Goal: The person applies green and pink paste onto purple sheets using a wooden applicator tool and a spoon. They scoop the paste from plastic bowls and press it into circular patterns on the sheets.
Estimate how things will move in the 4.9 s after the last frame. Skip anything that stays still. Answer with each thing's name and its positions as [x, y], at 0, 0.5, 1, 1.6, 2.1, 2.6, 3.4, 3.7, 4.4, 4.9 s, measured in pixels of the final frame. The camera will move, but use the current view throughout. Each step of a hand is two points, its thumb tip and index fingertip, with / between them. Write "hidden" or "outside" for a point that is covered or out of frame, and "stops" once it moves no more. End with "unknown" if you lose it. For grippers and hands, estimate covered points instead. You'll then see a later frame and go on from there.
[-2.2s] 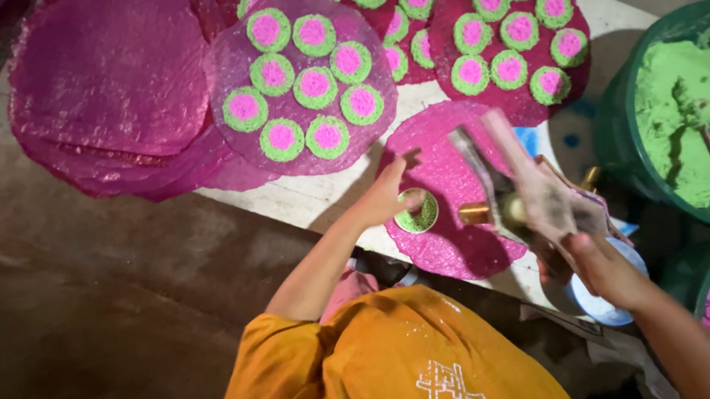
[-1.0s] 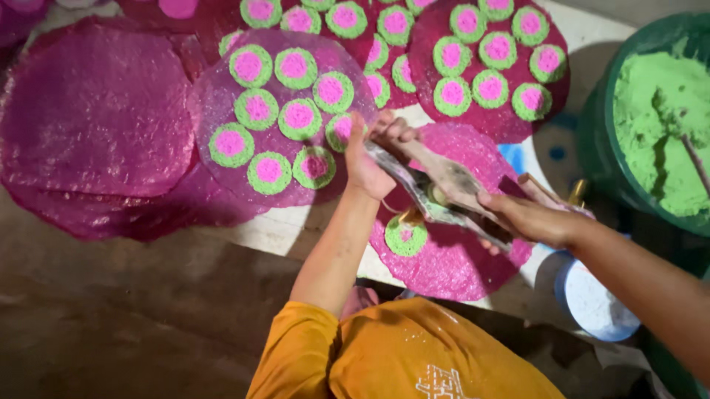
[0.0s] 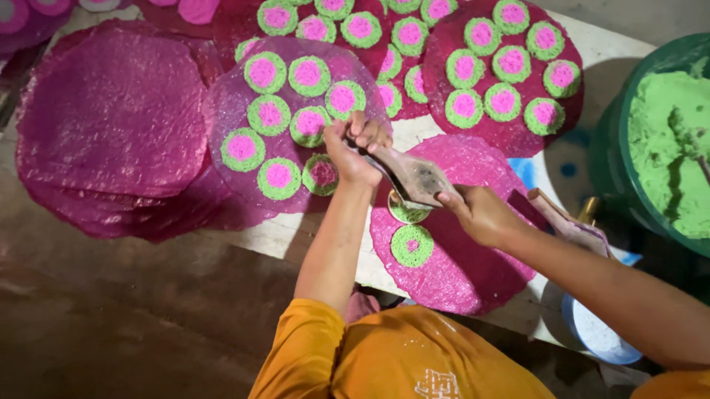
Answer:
wooden dough press with brass nozzle: [414, 180] [533, 190] [615, 257] [536, 391] [589, 371] [641, 351] [487, 267] [487, 261] [485, 229] [469, 230]
small white ring mold: [409, 204] [413, 201] [422, 197] [455, 185] stops
wooden spoon with green paste: [700, 164] [700, 164] [700, 164] [700, 164] [700, 164] [700, 164] outside [665, 172] outside [651, 181]
left hand: [341, 120]/[354, 137] [427, 203]/[396, 164] [437, 226]/[412, 168] outside/[585, 367] [532, 371]/[540, 361] [591, 373]/[618, 346] [505, 289]/[502, 274] [509, 279]/[505, 267] [510, 252]/[504, 243] [495, 251]/[490, 245]
right hand: [441, 194]/[447, 204] [579, 217]/[553, 248] [650, 309]/[576, 277] outside outside outside outside [703, 184]/[694, 173] outside [688, 203]/[669, 186]

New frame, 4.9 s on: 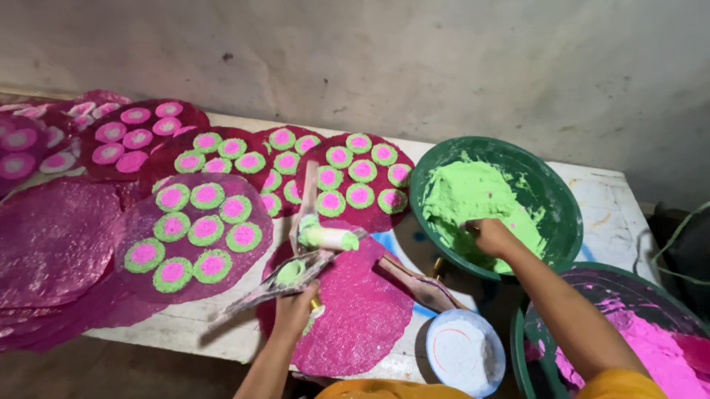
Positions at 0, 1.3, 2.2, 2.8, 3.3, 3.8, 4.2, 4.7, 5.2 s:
wooden dough press with brass nozzle: [295, 268] [248, 261] [247, 239] [256, 258] [253, 259] [227, 246] [241, 231] [256, 237] [243, 230]
wooden spoon with green paste: [472, 227] [334, 270] [307, 263] [338, 266] [339, 257] [294, 256] [313, 252] [355, 242] [382, 237]
left hand: [317, 282]/[318, 280] [264, 268]/[255, 227] [257, 249]/[253, 223] [263, 267]/[269, 240] [257, 278]/[259, 238] [239, 251]/[225, 214] [253, 241]/[241, 219] [254, 269]/[259, 255] [240, 259]/[256, 243]
right hand: [476, 233]/[464, 224] [277, 286]/[271, 274] [296, 282]/[297, 260] [268, 284]/[266, 270] [267, 275]/[264, 264] [280, 274]/[269, 251] [301, 267]/[300, 255] [351, 261]/[343, 241] [385, 258]/[383, 244]

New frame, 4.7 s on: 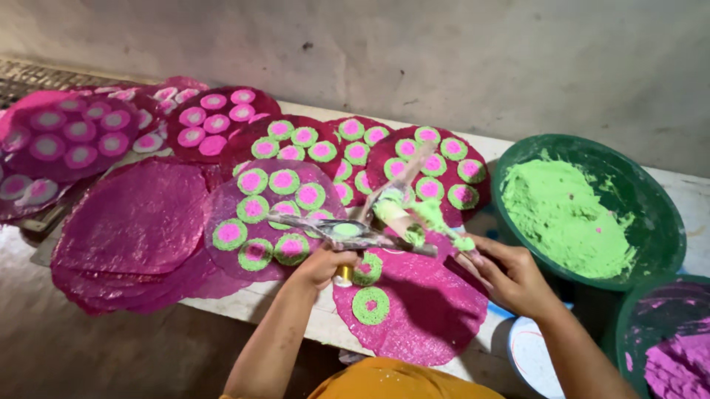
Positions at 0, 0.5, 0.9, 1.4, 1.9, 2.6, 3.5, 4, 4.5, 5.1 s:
wooden dough press with brass nozzle: [357, 229] [359, 221] [466, 282] [395, 339] [424, 295] [507, 355] [586, 350] [575, 331] [490, 307] [357, 277]
small white ring mold: [382, 238] [382, 238] [382, 238] [382, 238] [382, 238] [382, 238] [382, 238] [367, 270] [351, 283] [356, 284]
wooden spoon with green paste: [460, 242] [477, 238] [605, 245] stops
round bright pink plastic sheet: [410, 290] [410, 290] [410, 290] [410, 290] [410, 290] [408, 289] [382, 286] [404, 288] stops
left hand: [356, 260]/[358, 247] [358, 249]/[368, 235] [426, 315]/[456, 304] [406, 355]/[409, 335] [379, 293]/[390, 275] [342, 243]/[339, 240] [420, 350]/[427, 340] [362, 269]/[354, 254] [337, 284]/[334, 273] [284, 231]/[305, 215]
right hand: [476, 260]/[465, 239] [498, 261]/[495, 246] [541, 258]/[540, 198] [426, 351]/[431, 309] [443, 368]/[438, 324] outside/[467, 365] outside/[542, 366] [531, 392]/[531, 349] [458, 370]/[476, 336] [409, 293]/[391, 319]

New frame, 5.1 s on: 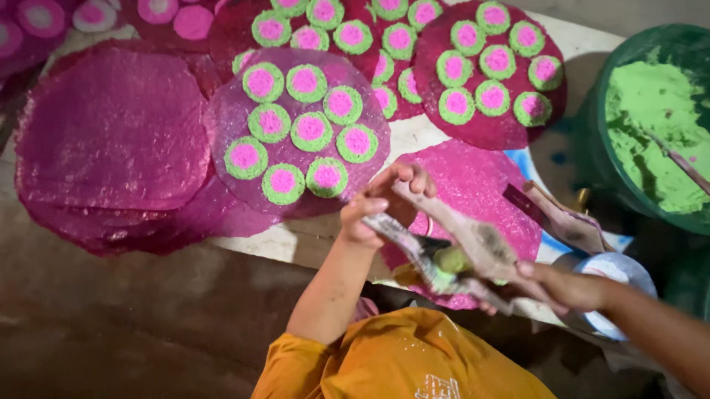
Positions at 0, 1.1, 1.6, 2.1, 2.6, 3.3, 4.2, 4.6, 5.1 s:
wooden dough press with brass nozzle: [460, 255] [434, 199] [419, 192] [531, 232] [588, 255] [463, 173] [432, 142] [451, 175] [573, 232]
small white ring mold: [415, 224] [415, 224] [415, 224] [412, 221] [425, 186] hidden [417, 176] [417, 176] [424, 179]
left hand: [375, 208]/[403, 183] [352, 148]/[371, 149] [343, 127]/[364, 135] [411, 236]/[411, 173] [424, 214]/[427, 148] [389, 92]/[417, 101] [369, 83]/[380, 95] [388, 109]/[411, 113] [433, 200]/[413, 148]
right hand: [514, 266]/[476, 281] [473, 208]/[481, 248] [452, 212]/[450, 235] [589, 266]/[519, 266] [634, 314]/[543, 275] [508, 182]/[500, 202] [458, 157]/[462, 172] [496, 190]/[502, 221] [607, 281]/[542, 255]

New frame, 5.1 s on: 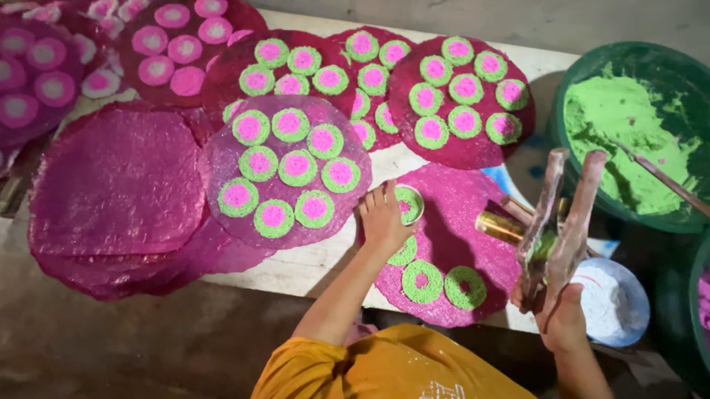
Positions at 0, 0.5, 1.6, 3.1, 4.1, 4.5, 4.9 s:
wooden dough press with brass nozzle: [549, 242] [591, 272] [554, 263] [677, 336] [624, 295] [574, 278] [461, 233]
small white ring mold: [404, 205] [447, 196] [428, 200] [428, 200] [410, 195] [370, 225] [379, 221]
round bright pink plastic sheet: [444, 244] [444, 244] [430, 238] [418, 243] stops
left hand: [416, 224]/[391, 177] [444, 214]/[433, 163] [350, 221]/[337, 210] [404, 199]/[420, 186] [397, 202]/[380, 196] [354, 230]/[348, 227] [361, 208]/[361, 195]
right hand: [586, 286]/[526, 267] [626, 325]/[561, 283] [585, 313]/[527, 283] outside/[632, 340] [665, 354]/[592, 309] [606, 341]/[543, 292] [499, 263]/[474, 292]

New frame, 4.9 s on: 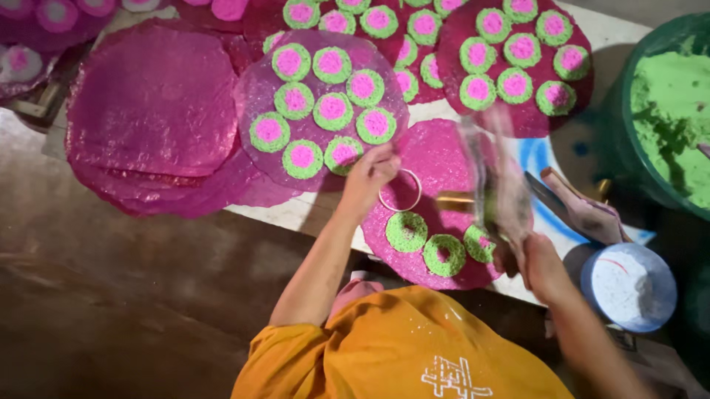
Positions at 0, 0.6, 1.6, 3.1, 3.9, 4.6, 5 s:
wooden dough press with brass nozzle: [497, 199] [387, 171] [441, 177] [489, 358] [616, 302] [601, 171] [629, 194]
wooden spoon with green paste: [703, 149] [703, 149] [703, 149] [703, 149] [703, 149] outside [671, 177]
left hand: [399, 157]/[399, 145] [299, 125]/[325, 143] [361, 140]/[380, 142] [439, 328]/[462, 327] [571, 305]/[581, 278] [633, 176]/[627, 145] [658, 208]/[661, 167]
right hand: [534, 234]/[499, 261] [420, 175]/[437, 202] [482, 181]/[485, 200] outside/[579, 395] outside outside outside/[706, 213]

